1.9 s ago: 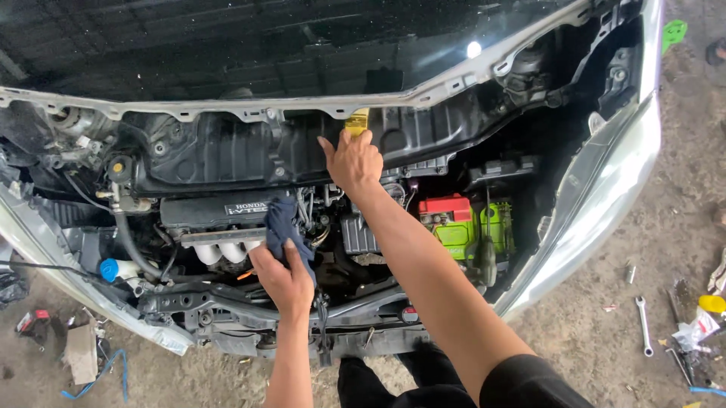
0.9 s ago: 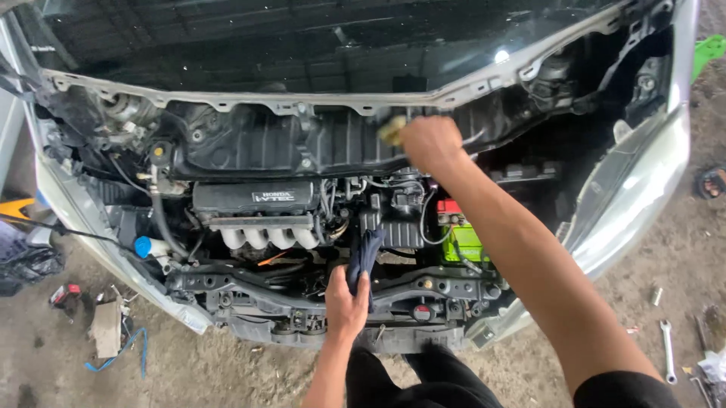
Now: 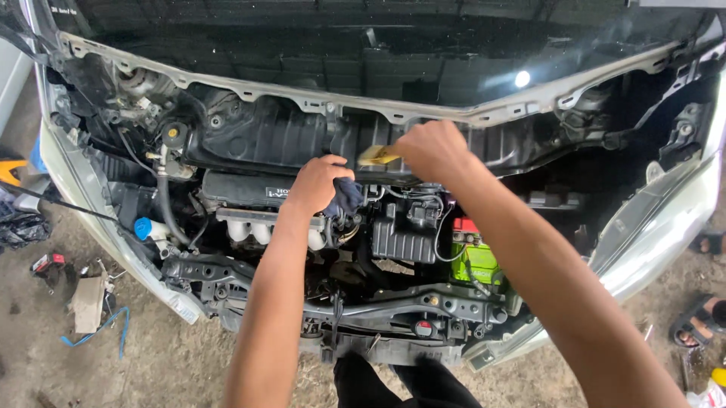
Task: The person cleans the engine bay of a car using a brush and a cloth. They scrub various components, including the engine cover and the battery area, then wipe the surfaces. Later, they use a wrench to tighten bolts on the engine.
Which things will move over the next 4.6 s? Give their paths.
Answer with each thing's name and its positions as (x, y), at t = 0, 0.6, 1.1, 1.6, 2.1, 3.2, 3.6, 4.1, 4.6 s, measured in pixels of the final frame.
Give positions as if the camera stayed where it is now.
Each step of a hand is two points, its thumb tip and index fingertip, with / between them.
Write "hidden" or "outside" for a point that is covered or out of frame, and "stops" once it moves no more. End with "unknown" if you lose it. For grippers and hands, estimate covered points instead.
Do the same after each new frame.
yellow paintbrush with red tip: (383, 153) (396, 182) (417, 147) (413, 227) (479, 323) (515, 347) (505, 341) (494, 338) (497, 332)
dark blue cloth: (346, 195) (348, 197) (350, 195) (351, 194) (447, 161) (404, 198) (452, 172) (441, 155) (434, 162)
left hand: (329, 174)/(352, 175) (334, 182)/(351, 183) (336, 184)/(349, 183) (335, 185)/(352, 182) (421, 157)/(426, 142) (396, 185)/(395, 181) (432, 167)/(453, 158) (433, 152)/(436, 136) (393, 228)/(392, 195)
right hand: (411, 158)/(408, 162) (406, 156)/(408, 167) (445, 152)/(444, 151) (437, 226)/(419, 228) (504, 344)/(478, 318) (536, 369)/(511, 336) (527, 362)/(503, 330) (517, 356)/(494, 330) (521, 352)/(496, 325)

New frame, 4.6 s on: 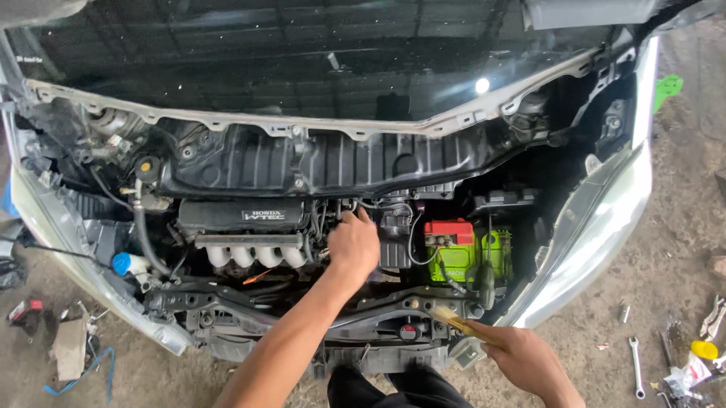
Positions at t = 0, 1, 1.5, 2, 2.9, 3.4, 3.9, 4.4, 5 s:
yellow paintbrush with red tip: (467, 328) (466, 332) (465, 275) (404, 290) (460, 304) (439, 315) (459, 302) (435, 313) (456, 304)
dark blue cloth: (394, 173) (384, 186) (399, 242) (371, 280) (412, 299) (396, 305) stops
left hand: (363, 239)/(360, 208) (388, 191)/(387, 179) (383, 234)/(390, 233) (355, 277)/(365, 251) (402, 311)/(404, 290) (378, 318)/(381, 301) (376, 314)/(380, 302) stops
right hand: (490, 343)/(467, 321) (487, 353)/(470, 326) (477, 305)/(472, 275) (413, 321)/(404, 297) (461, 318)/(465, 311) (437, 332)/(438, 325) (457, 326)/(460, 315) (432, 326)/(434, 315) (455, 324)/(459, 315)

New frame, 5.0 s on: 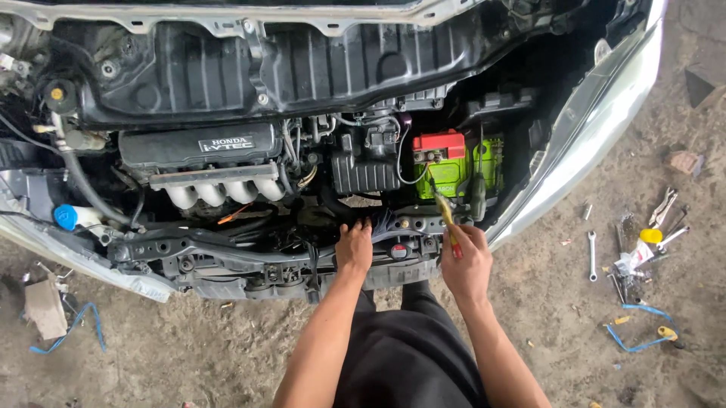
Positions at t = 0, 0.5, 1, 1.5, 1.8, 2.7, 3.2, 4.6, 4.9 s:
yellow paintbrush with red tip: (447, 216) (433, 223) (425, 215) (457, 214) (459, 222) (448, 216) (429, 214) (390, 219) (377, 226)
dark blue cloth: (380, 222) (381, 223) (382, 224) (379, 224) (380, 225) (381, 225) (376, 227) (348, 239) (348, 237)
left hand: (361, 236)/(365, 222) (362, 237)/(367, 224) (363, 236)/(368, 223) (363, 236)/(367, 224) (361, 236)/(366, 223) (364, 235)/(368, 222) (358, 238)/(361, 224) (327, 258)/(331, 236) (329, 257)/(332, 236)
right hand: (446, 235)/(450, 227) (427, 240)/(426, 230) (421, 225)/(420, 216) (456, 239)/(456, 227) (454, 248)/(450, 234) (445, 236)/(444, 226) (430, 216)/(430, 210) (390, 222)/(391, 217) (381, 230)/(380, 223)

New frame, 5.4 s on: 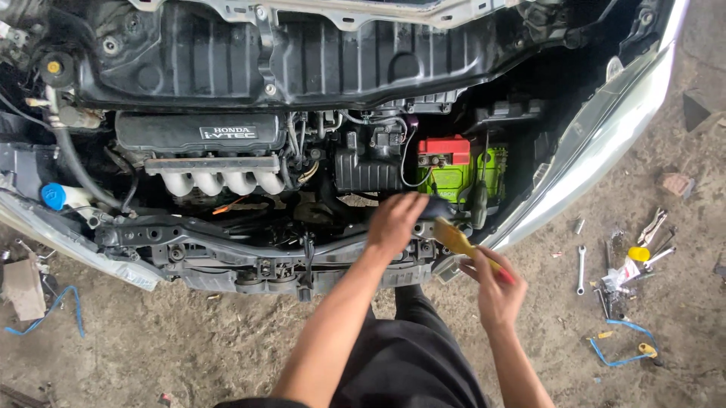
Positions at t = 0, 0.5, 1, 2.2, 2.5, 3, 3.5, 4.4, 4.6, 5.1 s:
yellow paintbrush with red tip: (467, 247) (478, 261) (494, 263) (489, 270) (483, 262) (405, 223) (372, 225) (470, 266) (478, 267) (468, 268)
dark blue cloth: (434, 209) (401, 219) (439, 228) (382, 235) (400, 217) (338, 240) (341, 254) (354, 251) (390, 251) (375, 240)
left hand: (406, 214)/(424, 196) (382, 231)/(387, 233) (423, 237)/(432, 220) (364, 241)/(373, 225) (387, 221)/(394, 203) (330, 251)/(335, 240) (326, 263)/(337, 250) (345, 265)/(359, 246) (379, 257)/(389, 244) (368, 250)/(373, 242)
right hand: (478, 257)/(479, 251) (487, 270)/(486, 262) (505, 263)/(504, 260) (501, 268)/(498, 267) (494, 261)/(491, 260) (397, 229)/(393, 223) (377, 231)/(372, 225) (484, 268)/(482, 266) (493, 269)/(490, 268) (478, 268)/(479, 269)

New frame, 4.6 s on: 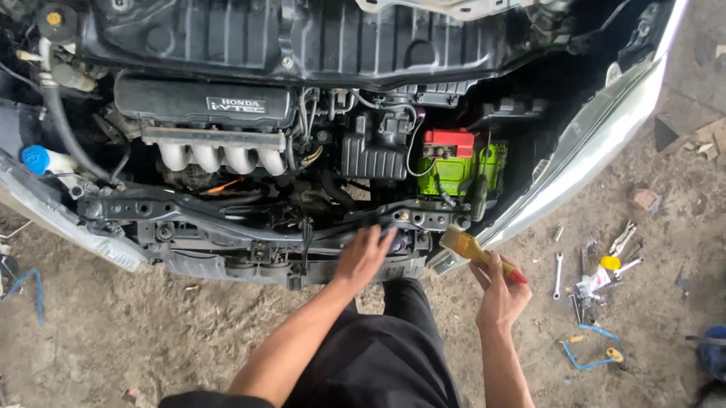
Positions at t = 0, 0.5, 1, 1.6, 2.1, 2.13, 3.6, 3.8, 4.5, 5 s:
yellow paintbrush with red tip: (480, 254) (471, 254) (406, 237) (413, 239) (424, 254) (428, 257) (431, 256) (444, 259) (446, 255) (437, 256)
dark blue cloth: (391, 238) (374, 228) (322, 236) (346, 232) (345, 233) (347, 236) (378, 249) (376, 260) (406, 243) (402, 241)
left hand: (380, 243)/(390, 230) (368, 237)/(372, 229) (315, 250)/(326, 233) (327, 243)/(337, 223) (328, 245)/(338, 223) (328, 244)/(338, 222) (365, 273)/(379, 249) (364, 279)/(379, 255) (390, 257)/(392, 236) (388, 255)/(388, 240)
right hand: (495, 255)/(492, 255) (481, 254)/(480, 255) (405, 247)/(407, 245) (406, 258)/(407, 249) (430, 255)/(426, 250) (436, 257)/(432, 253) (431, 263)/(424, 261) (450, 265)/(444, 260) (449, 264)/(444, 260) (445, 264)/(437, 261)

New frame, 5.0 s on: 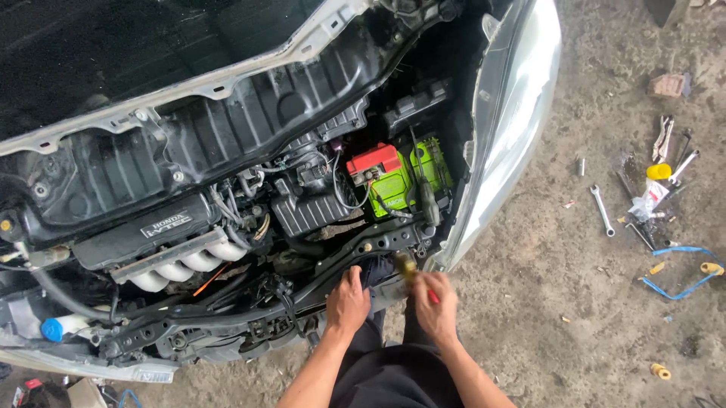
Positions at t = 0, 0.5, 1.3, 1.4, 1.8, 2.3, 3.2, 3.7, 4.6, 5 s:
yellow paintbrush with red tip: (412, 274) (414, 286) (414, 270) (409, 288) (419, 277) (452, 288) (426, 256) (405, 272) (444, 252) (461, 257)
dark blue cloth: (375, 270) (386, 270) (383, 264) (384, 264) (387, 257) (398, 258) (370, 270) (345, 274) (352, 266) (350, 266)
left hand: (367, 290)/(361, 276) (371, 289)/(375, 264) (372, 281)/(366, 260) (372, 283)/(368, 262) (373, 274)/(372, 260) (404, 269)/(401, 255) (358, 291)/(353, 278) (330, 291)/(326, 268) (340, 289)/(337, 273) (338, 289)/(336, 273)
right hand: (420, 281)/(415, 278) (406, 279)/(402, 277) (416, 279)/(414, 276) (400, 285)/(399, 280) (422, 277)/(415, 268) (461, 293)/(451, 286) (432, 269)/(430, 270) (409, 277)/(407, 272) (444, 268)/(441, 256) (469, 264)/(468, 256)

